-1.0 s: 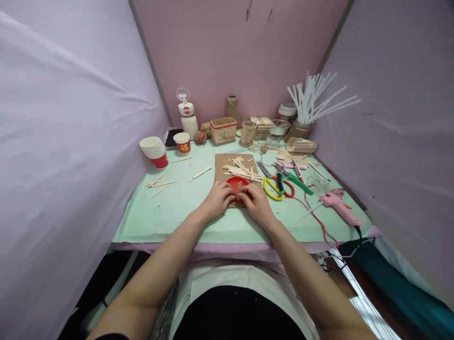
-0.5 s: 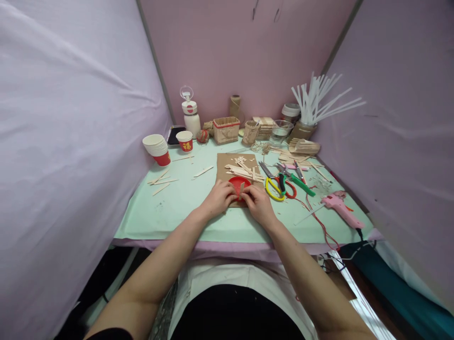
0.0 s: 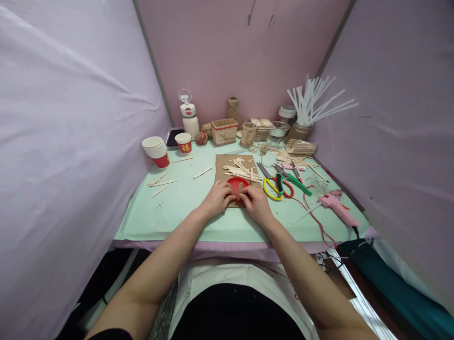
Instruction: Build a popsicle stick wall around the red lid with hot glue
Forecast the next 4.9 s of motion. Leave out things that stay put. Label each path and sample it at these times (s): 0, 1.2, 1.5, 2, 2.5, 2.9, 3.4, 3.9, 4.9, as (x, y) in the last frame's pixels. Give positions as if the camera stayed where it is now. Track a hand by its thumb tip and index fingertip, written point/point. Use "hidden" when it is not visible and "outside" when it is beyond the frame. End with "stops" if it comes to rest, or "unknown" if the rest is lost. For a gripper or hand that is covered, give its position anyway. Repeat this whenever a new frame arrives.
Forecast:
wooden popsicle stick: hidden hidden hidden hidden (251, 170) (266, 170) (252, 189) (236, 196) (235, 189)
right hand: (240, 194)/(240, 198) (248, 191)/(247, 190) (257, 184)/(254, 184) (247, 170)/(254, 181) (253, 176)/(256, 187) (268, 184)/(268, 191) (253, 203)/(252, 207) (242, 211)/(240, 213) (327, 203)/(327, 200)

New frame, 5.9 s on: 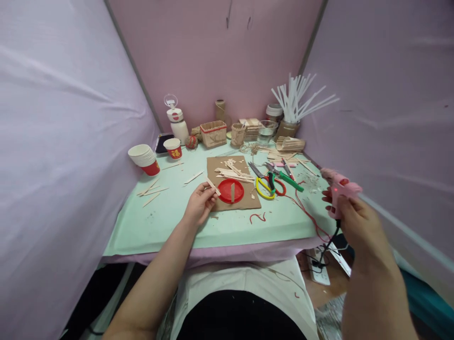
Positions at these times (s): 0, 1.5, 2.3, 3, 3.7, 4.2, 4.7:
pink hot glue gun: (343, 190) (248, 219) (248, 218) (247, 218) (247, 218) (252, 218) (268, 216)
wooden popsicle stick: (213, 187) (214, 193) (214, 193) (214, 194) (214, 193) (213, 193) (221, 196)
left hand: (217, 188)/(213, 186) (213, 195)/(212, 195) (214, 195)/(213, 196) (214, 195)/(213, 195) (214, 195)/(213, 196) (216, 194)/(213, 197) (225, 200)/(224, 203)
right hand: (335, 195)/(325, 195) (250, 228)/(244, 230) (250, 227)/(245, 232) (249, 227)/(246, 234) (249, 228)/(246, 233) (253, 228)/(249, 234) (270, 221)/(257, 225)

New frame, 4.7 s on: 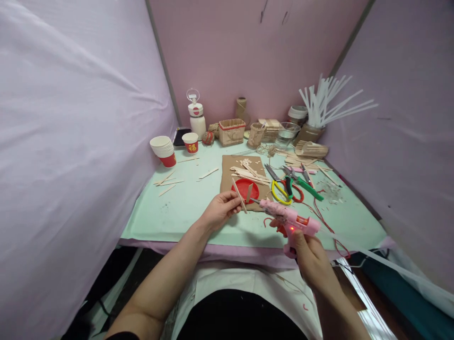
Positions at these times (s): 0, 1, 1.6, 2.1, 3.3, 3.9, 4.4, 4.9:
pink hot glue gun: (292, 221) (287, 217) (286, 217) (285, 220) (282, 223) (285, 227) (285, 228) (287, 224)
wooden popsicle stick: (239, 195) (247, 205) (245, 204) (240, 197) (235, 193) (231, 200) (232, 201) (232, 197)
left hand: (244, 198)/(241, 202) (249, 209)/(247, 211) (249, 208)/(245, 210) (244, 200)/(239, 202) (239, 196)/(234, 198) (238, 202)/(234, 207) (239, 204)/(235, 209) (240, 201)/(236, 205)
right hand: (291, 227)/(273, 229) (285, 224)/(273, 231) (285, 224)/(275, 234) (284, 227)/(274, 238) (283, 230)/(274, 240) (289, 233)/(289, 253) (288, 232)/(283, 250) (290, 228)/(285, 245)

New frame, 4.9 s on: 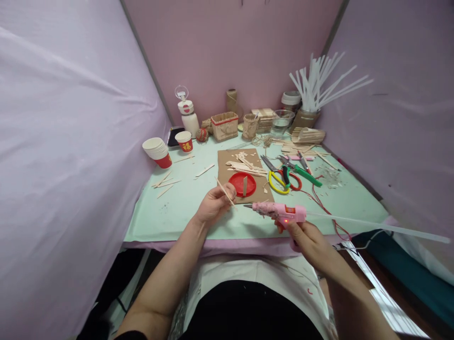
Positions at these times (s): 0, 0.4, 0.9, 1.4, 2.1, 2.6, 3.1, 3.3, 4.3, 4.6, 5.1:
pink hot glue gun: (282, 213) (345, 197) (362, 198) (364, 193) (353, 200) stops
wooden popsicle stick: (225, 192) (239, 188) (240, 187) (239, 186) (241, 186) stops
left hand: (233, 195)/(230, 200) (236, 189)/(240, 191) (238, 189)/(242, 191) stops
right hand: (285, 218)/(282, 234) (337, 202)/(326, 210) (355, 202)/(341, 208) (358, 199)/(358, 199) (295, 192)/(294, 190) (249, 190)/(248, 192) stops

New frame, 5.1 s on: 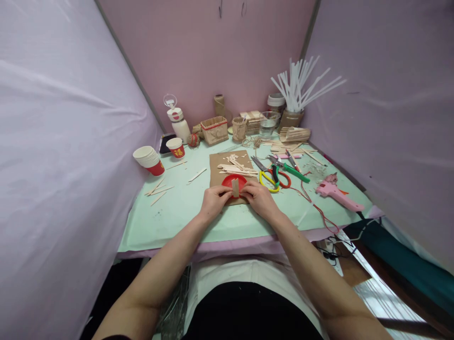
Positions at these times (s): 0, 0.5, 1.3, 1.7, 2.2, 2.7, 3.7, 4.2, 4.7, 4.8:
left hand: (231, 192)/(235, 192) (230, 191)/(234, 190) (230, 190)/(235, 190) (231, 190)/(235, 190) (231, 191)/(236, 190) (230, 189)/(235, 187) (237, 182)/(236, 183) stops

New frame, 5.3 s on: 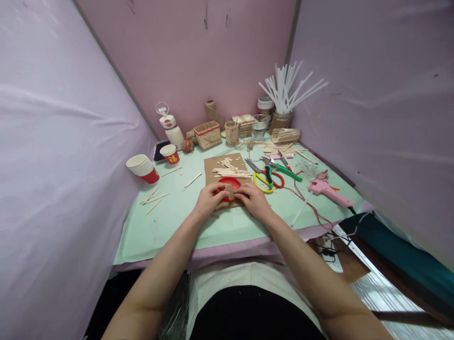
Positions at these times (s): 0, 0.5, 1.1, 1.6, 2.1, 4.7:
left hand: (227, 191)/(230, 187) (211, 181)/(215, 184) (224, 199)/(228, 200) (206, 170)/(207, 183) (209, 173)/(210, 187) (213, 190)/(210, 191)
right hand: (236, 193)/(232, 195) (235, 194)/(232, 196) (244, 188)/(238, 188) (236, 168)/(237, 170) (232, 173)/(234, 167) unknown

